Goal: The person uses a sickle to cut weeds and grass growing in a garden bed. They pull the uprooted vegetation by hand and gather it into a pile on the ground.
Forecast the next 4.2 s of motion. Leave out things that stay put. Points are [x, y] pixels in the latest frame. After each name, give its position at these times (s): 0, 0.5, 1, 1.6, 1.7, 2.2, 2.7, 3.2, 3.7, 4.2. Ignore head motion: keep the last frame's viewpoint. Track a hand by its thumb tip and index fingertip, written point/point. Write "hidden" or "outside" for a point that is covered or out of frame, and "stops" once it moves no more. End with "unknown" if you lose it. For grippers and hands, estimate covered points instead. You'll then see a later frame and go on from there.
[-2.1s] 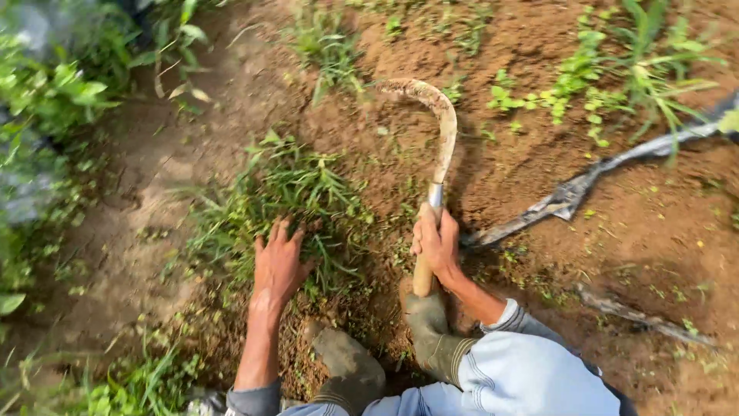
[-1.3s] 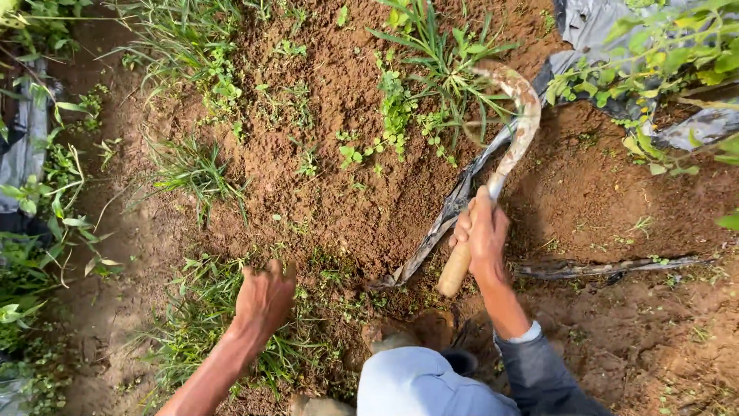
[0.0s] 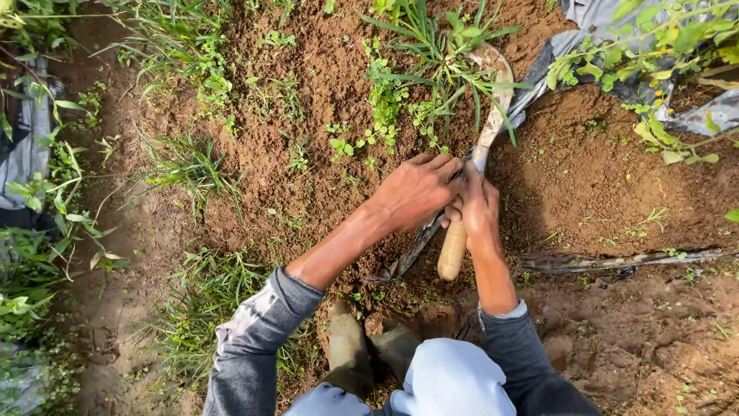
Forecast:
sickle with wooden handle: [482, 148] [472, 144] [465, 154] [463, 180] [449, 180] [456, 179] [457, 182] [435, 203] [452, 191] [483, 184]
broad-bladed grass clump: [445, 60] [445, 60] [445, 60] [447, 80] [436, 82] [446, 68] [432, 62] [371, 152] [367, 146] [356, 147]
small round-leaved weed: [386, 95] [386, 95] [377, 69] [386, 99] [379, 100] [383, 111] [343, 156] [329, 141] hidden hidden
left hand: [438, 191]/[451, 189] [412, 127]/[447, 106] [399, 95]/[404, 93] [362, 157]/[374, 153] [360, 166]/[371, 158] [354, 169]/[361, 164] [320, 175]/[327, 172] [314, 169]/[322, 169] [316, 175]/[322, 170] [417, 171]/[410, 143]
right hand: [470, 163]/[454, 187] [461, 159]/[446, 182] [451, 171]/[444, 195] [458, 200]/[441, 220] [441, 200]/[429, 222] [442, 201]/[431, 221] [443, 218]/[442, 226] [430, 231]/[425, 246] [442, 220]/[437, 240] [466, 212]/[454, 231]

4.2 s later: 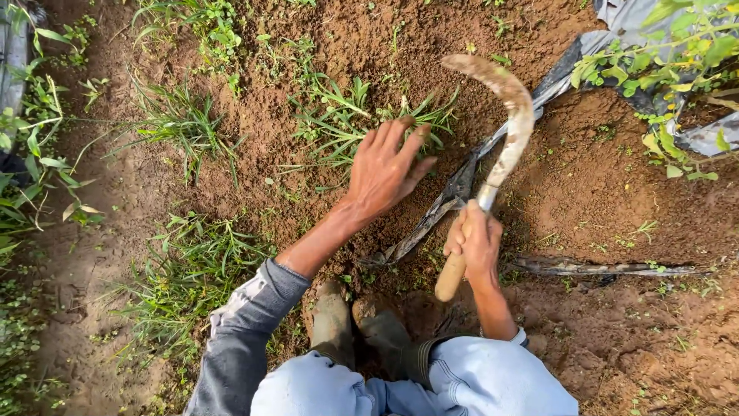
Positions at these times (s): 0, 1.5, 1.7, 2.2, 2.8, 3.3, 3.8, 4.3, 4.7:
sickle with wooden handle: [494, 179] [467, 178] [470, 162] [446, 63] [432, 136] [410, 134] [406, 140] [386, 181] [391, 149]
broad-bladed grass clump: [369, 125] [336, 157] [334, 148] [328, 148] [325, 155] [319, 160] [310, 162] [313, 160] [314, 169]
broad-leaved seedling: outside outside outside outside [329, 95] [291, 103] [291, 103] [289, 137] hidden
left hand: [430, 157]/[428, 127] [359, 175]/[378, 122] [345, 155]/[363, 152] [311, 147]/[333, 138] [317, 166]/[334, 147] [317, 180]/[329, 170] [300, 176]/[322, 169] [308, 176]/[330, 158] [293, 180]/[315, 156]
right hand: [474, 205]/[458, 223] [446, 207]/[436, 220] [458, 189]/[440, 208] [444, 70]/[426, 100] [421, 167]/[410, 187] [409, 155]/[399, 178] [399, 166]/[389, 201] [389, 207]/[382, 230] [393, 183]/[382, 195]

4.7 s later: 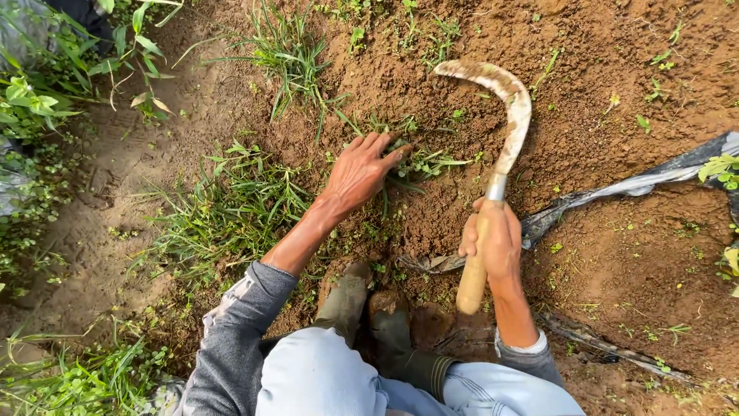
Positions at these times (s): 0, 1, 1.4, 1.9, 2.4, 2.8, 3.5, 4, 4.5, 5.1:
sickle with wooden handle: [501, 172] [522, 157] [503, 129] [482, 117] [458, 116] [454, 150] [433, 168] [464, 168] [355, 131] [347, 141]
broad-bladed grass clump: [398, 156] [391, 144] [395, 145] [395, 143] [388, 143] [396, 141] [392, 142] [357, 148] [223, 126] [207, 137]
small wispy grass tuft: [442, 40] [442, 40] [442, 40] [442, 40] [430, 48] [425, 62] [392, 80] hidden hidden hidden
thin-bladed grass clump: [289, 60] [289, 60] [289, 60] [289, 60] [289, 60] [289, 60] [289, 60] [289, 60] [289, 60] [271, 50]
left hand: [375, 160]/[410, 145] [358, 143]/[377, 134] [362, 156]/[383, 135] [361, 157]/[388, 137] [359, 161]/[385, 136] [362, 164]/[392, 137] [368, 149]/[396, 129] [397, 180]/[391, 133] [273, 156]/[266, 130] [285, 90]/[291, 87]
right hand: [490, 206]/[470, 212] [503, 183]/[481, 195] [488, 156]/[471, 168] [469, 145]/[453, 157] [449, 140]/[434, 155] [446, 175]/[430, 188] [428, 195]/[416, 211] [457, 215]/[446, 221] [349, 156]/[335, 163] [341, 168]/[329, 180]

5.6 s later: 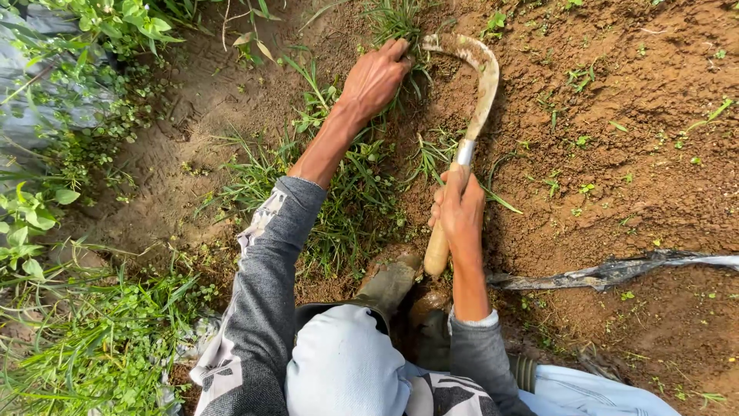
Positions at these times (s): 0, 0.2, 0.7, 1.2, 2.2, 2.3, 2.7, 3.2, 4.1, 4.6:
sickle with wooden handle: [469, 141] [468, 158] [459, 149] [453, 146] [445, 89] [442, 101] [436, 108] [431, 115] [428, 173] [442, 198]
thin-bladed grass clump: [396, 25] [399, 28] [399, 24] [395, 26] [396, 10] [393, 20] [389, 46] [392, 50] [377, 113] [402, 147]
left hand: [401, 59]/[399, 62] [401, 65]/[396, 69] [391, 65]/[393, 68] [390, 63]/[388, 71] [403, 50]/[424, 14] [397, 41]/[418, 2] [385, 41]/[382, 35] [383, 48]/[385, 37] [352, 136]/[357, 123] [368, 166]/[384, 145]
right hand: [452, 174]/[442, 179] [452, 191]/[438, 197] [446, 180]/[433, 193] [444, 173]/[430, 190] [439, 124]/[445, 100] [429, 145]/[441, 120] [429, 153]/[448, 125] [428, 158]/[444, 129] [429, 222]/[443, 192] [440, 249]/[453, 216]

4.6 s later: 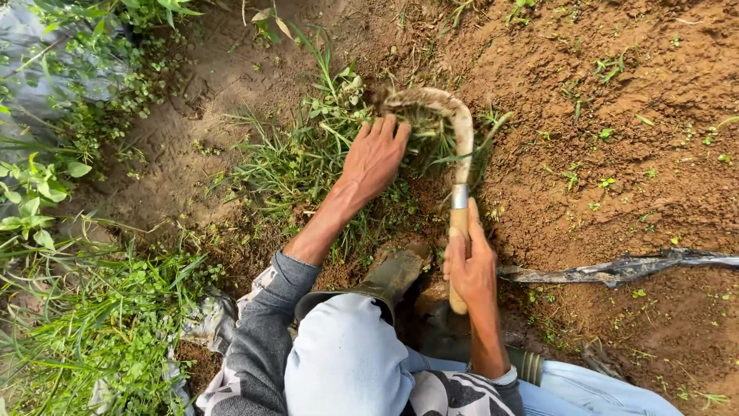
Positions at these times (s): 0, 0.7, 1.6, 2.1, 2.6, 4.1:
sickle with wooden handle: [461, 183] [468, 153] [386, 161] [400, 193] [380, 185] [469, 149]
pile of cut grass and weeds: [321, 168] [319, 163] [308, 163] [312, 164] [317, 179] [382, 92]
thin-bladed grass clump: [421, 129] [397, 139] hidden hidden hidden hidden
left hand: [384, 149]/[402, 128] [390, 176]/[401, 170] [338, 206]/[353, 190] [340, 183]/[352, 170] [315, 200]/[343, 177] [350, 166]/[358, 153]
right hand: [456, 235]/[470, 202] [466, 211]/[477, 173] [400, 207]/[405, 173] [411, 236]/[415, 203] [395, 224]/[396, 194] [458, 209]/[470, 187]

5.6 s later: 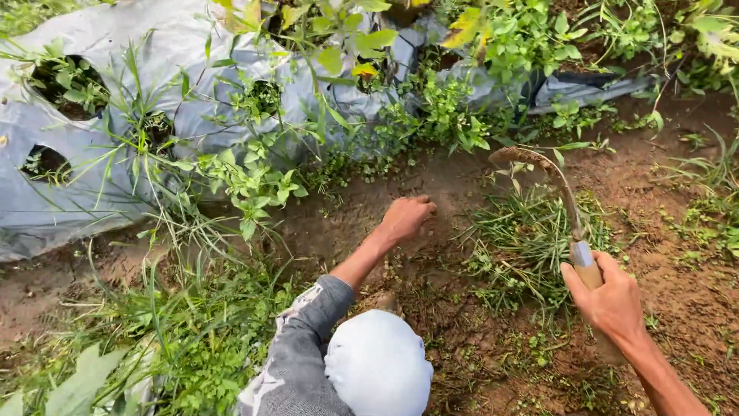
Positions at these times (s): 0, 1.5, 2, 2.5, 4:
sickle with wooden handle: [578, 236] [476, 192] [511, 182] [493, 168] [484, 146]
left hand: [417, 222]/[425, 217] [412, 138]/[409, 137] [434, 135]/[440, 106] [430, 124]/[416, 114] [401, 125]/[407, 118]
right hand: [565, 273]/[578, 268] [469, 205]/[474, 214] [497, 199]/[497, 205] [482, 184]/[488, 193] [492, 158]/[499, 162]

